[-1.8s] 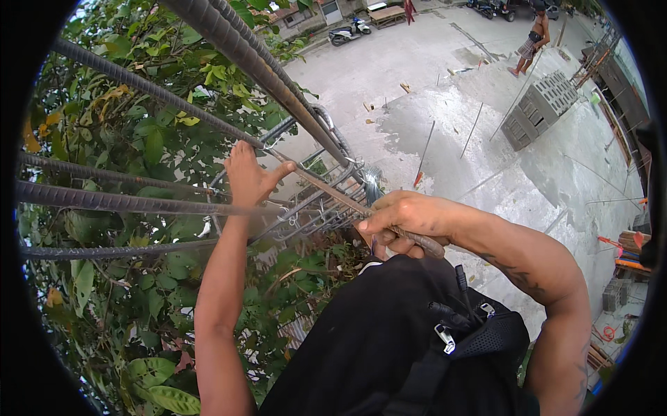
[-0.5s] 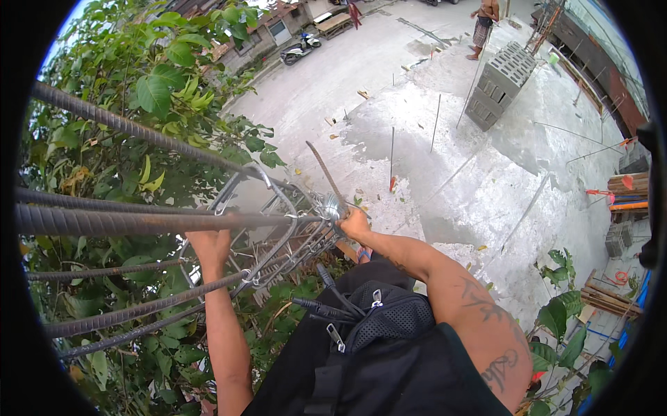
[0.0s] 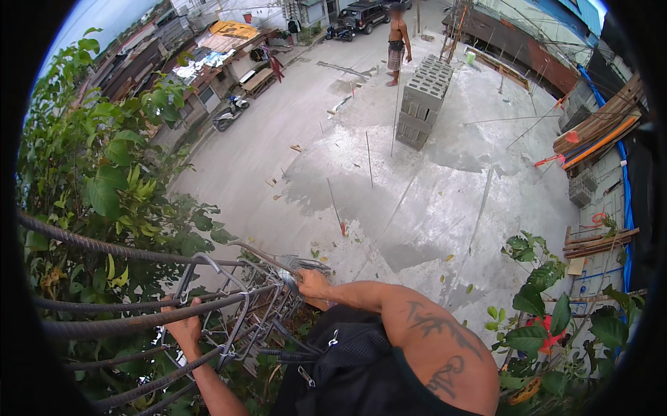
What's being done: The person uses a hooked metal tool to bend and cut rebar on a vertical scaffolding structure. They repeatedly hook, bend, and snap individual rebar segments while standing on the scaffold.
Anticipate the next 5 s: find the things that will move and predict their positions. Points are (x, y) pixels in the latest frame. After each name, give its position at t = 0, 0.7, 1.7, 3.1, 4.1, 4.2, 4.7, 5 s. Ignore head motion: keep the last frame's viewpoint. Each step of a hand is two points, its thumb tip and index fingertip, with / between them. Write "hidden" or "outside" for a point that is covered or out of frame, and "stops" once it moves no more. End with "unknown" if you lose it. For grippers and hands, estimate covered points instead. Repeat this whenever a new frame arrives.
hooked rebar tying tool with loop handle: (271, 261) (270, 266) (284, 264) (303, 278) (321, 268) (328, 264) (338, 264) (345, 264)
short piece of tie wire: hidden hidden hidden hidden (305, 288) (310, 284) (338, 282) (350, 292)
left hand: (196, 301)/(173, 297) (195, 304)/(171, 299) (192, 305)/(169, 295) (300, 313)/(296, 305) (321, 289)/(318, 286) (327, 289)/(325, 287) (339, 282)/(316, 274) (350, 305)/(346, 268)
right hand: (296, 283)/(299, 277) (294, 289)/(298, 284) (294, 297)/(301, 297) (318, 305)/(318, 305) (335, 304)/(340, 299) (338, 301)/(344, 296) (356, 288)/(365, 285) (359, 290)/(369, 288)

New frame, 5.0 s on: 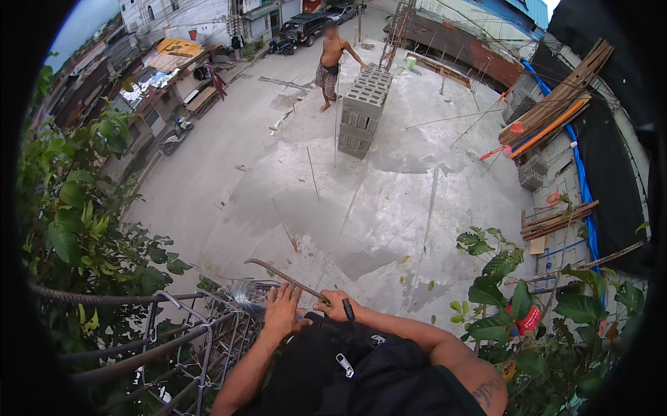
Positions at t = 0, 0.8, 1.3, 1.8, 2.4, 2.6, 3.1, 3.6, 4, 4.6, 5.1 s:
hooked rebar tying tool with loop handle: (297, 284) (303, 292) (286, 271) (265, 276) (279, 276) (288, 276) (315, 283) (268, 345) (246, 351) (228, 344) (228, 364)
short piece of tie wire: (306, 310) (323, 311) (300, 301) (289, 302) (233, 378) hidden hidden hidden hidden hidden hidden
left hand: (309, 322)/(298, 288) (322, 317)/(313, 306) (286, 297)/(293, 306) (280, 299)/(290, 306) (228, 394)/(243, 392) outside/(193, 414) (151, 333)/(148, 331) (150, 309)/(149, 305) (151, 301)/(151, 296) (146, 301)/(143, 297) (142, 303)/(141, 294)
right hand: (315, 306)/(324, 304) (329, 316)/(334, 315) (307, 298)/(302, 310) (296, 311)/(289, 315) (297, 293)/(302, 291) (314, 300)/(310, 290) (343, 310)/(342, 301) (318, 341)/(305, 333) (295, 359)/(284, 345) (262, 378)/(268, 368) (240, 379)/(251, 388)

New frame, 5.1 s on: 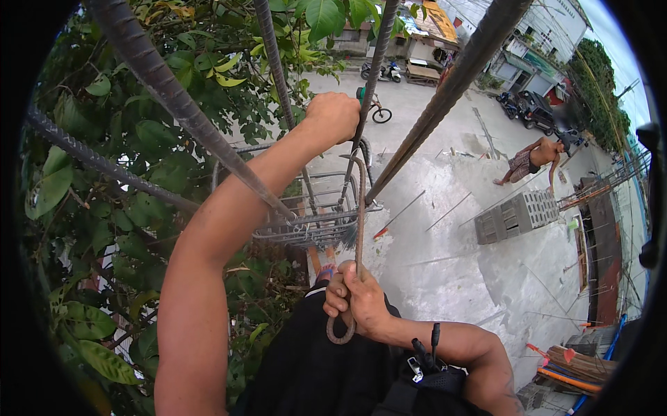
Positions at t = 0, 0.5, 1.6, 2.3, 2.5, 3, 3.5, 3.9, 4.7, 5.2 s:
hooked rebar tying tool with loop handle: (361, 241) (362, 243) (346, 245) (343, 244) (336, 236) (313, 236) (363, 242) (373, 249) (350, 266) (361, 231)
left hand: (342, 124)/(346, 119) (331, 141)/(330, 136) (365, 171)/(356, 176) (340, 160)/(355, 165) (336, 158)/(354, 164) (354, 171)/(328, 165) (364, 170)/(350, 179) (361, 168)/(354, 181) (357, 163)/(358, 174) (356, 168)/(356, 176)
right hand: (353, 261)/(338, 276) (362, 258)/(343, 279) (331, 276)/(335, 284) (344, 270)/(334, 279) (328, 270)/(322, 290) (289, 262)/(290, 281) (348, 292)/(344, 305) (360, 283)/(363, 302) (311, 283)/(319, 296) (334, 279)/(345, 307)

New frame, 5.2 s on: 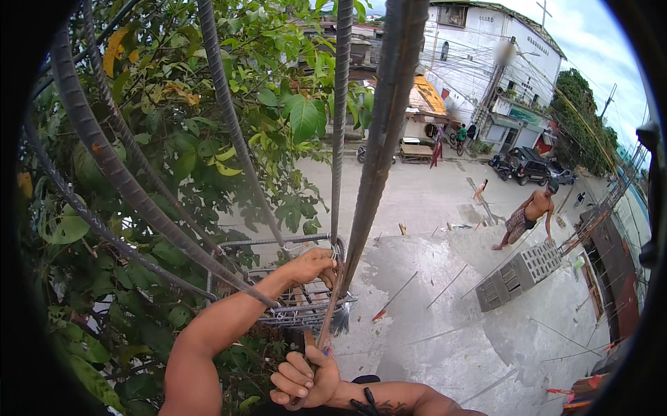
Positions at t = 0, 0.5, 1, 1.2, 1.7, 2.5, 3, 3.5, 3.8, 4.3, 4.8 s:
hooked rebar tying tool with loop handle: (328, 317) (331, 324) (309, 318) (309, 317) (303, 319) (304, 325) (295, 314) (296, 312) (293, 315) (294, 320) (280, 328)
left hand: (335, 262)/(336, 269) (335, 259)/(342, 265) (332, 260)/(331, 263) (338, 262)/(336, 268) (333, 261)/(336, 267) (328, 259)/(337, 264) (331, 257)/(332, 259) (325, 253)/(326, 257) (327, 253)/(322, 256) (328, 253)/(328, 259) (328, 243)/(340, 262)
right hand: (306, 353)/(315, 376) (290, 347)/(303, 372) (257, 328)/(264, 353) (254, 330)/(263, 356) (252, 332)/(256, 356) (256, 340)/(260, 360) (243, 326)/(248, 348) (238, 330)/(245, 349) (237, 331)/(244, 349) (240, 337)/(233, 346) (237, 373)/(237, 370)

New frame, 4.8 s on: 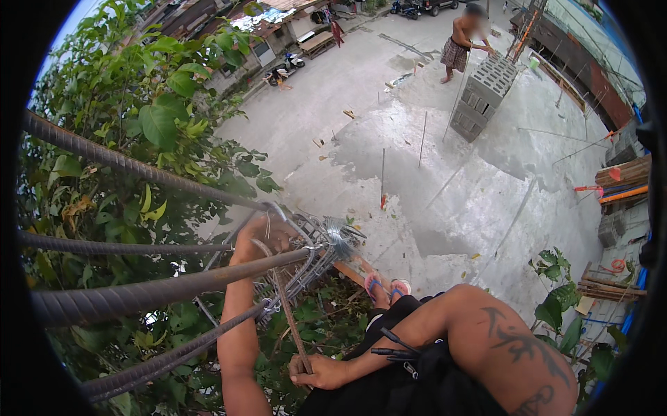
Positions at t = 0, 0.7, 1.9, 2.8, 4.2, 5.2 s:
hooked rebar tying tool with loop handle: (289, 314) (372, 277) (320, 186) (200, 290) (207, 297) (193, 247)
short piece of tie wire: (272, 211) (270, 221) (256, 231) hidden hidden hidden
left hand: (260, 213)/(285, 219) (264, 222)/(282, 223) (277, 227)/(277, 234) (274, 216)/(275, 211) (280, 225)/(269, 209) (284, 233)/(270, 206)
right hand: (289, 379)/(290, 373) (444, 291)/(439, 272) (371, 201)/(379, 195) (229, 275)/(218, 263) (213, 291)/(207, 284) (209, 255)/(230, 239)

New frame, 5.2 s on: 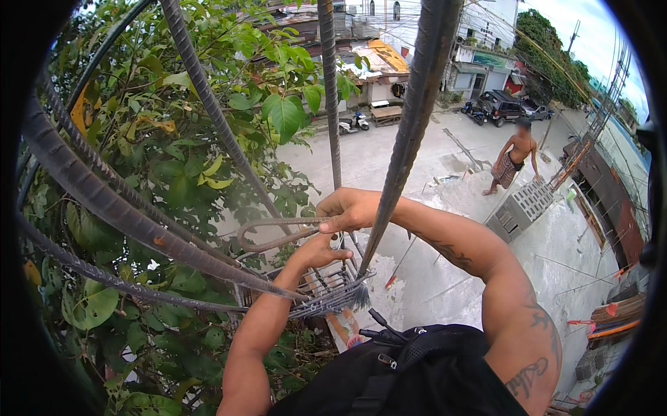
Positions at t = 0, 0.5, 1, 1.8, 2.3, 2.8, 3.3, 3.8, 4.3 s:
hooked rebar tying tool with loop handle: (302, 223) (454, 276) (477, 282) (313, 300) (314, 297) (311, 306) (311, 316) (349, 310) (356, 313)
left hand: (351, 254)/(343, 230) (334, 241)/(330, 236) (328, 240)/(329, 236) (335, 237)/(340, 235) (328, 222)/(340, 233) (334, 233)/(341, 237) (334, 245)/(341, 246) (350, 246)/(345, 254) (344, 241)/(347, 250)
right hand: (320, 234)/(334, 233) (444, 276)/(442, 274) (466, 294)/(472, 283) (309, 319)/(291, 310) (305, 314)/(297, 299) (314, 358)/(298, 354) (315, 371)/(304, 367) (358, 363)/(355, 368) (363, 371)/(348, 372)

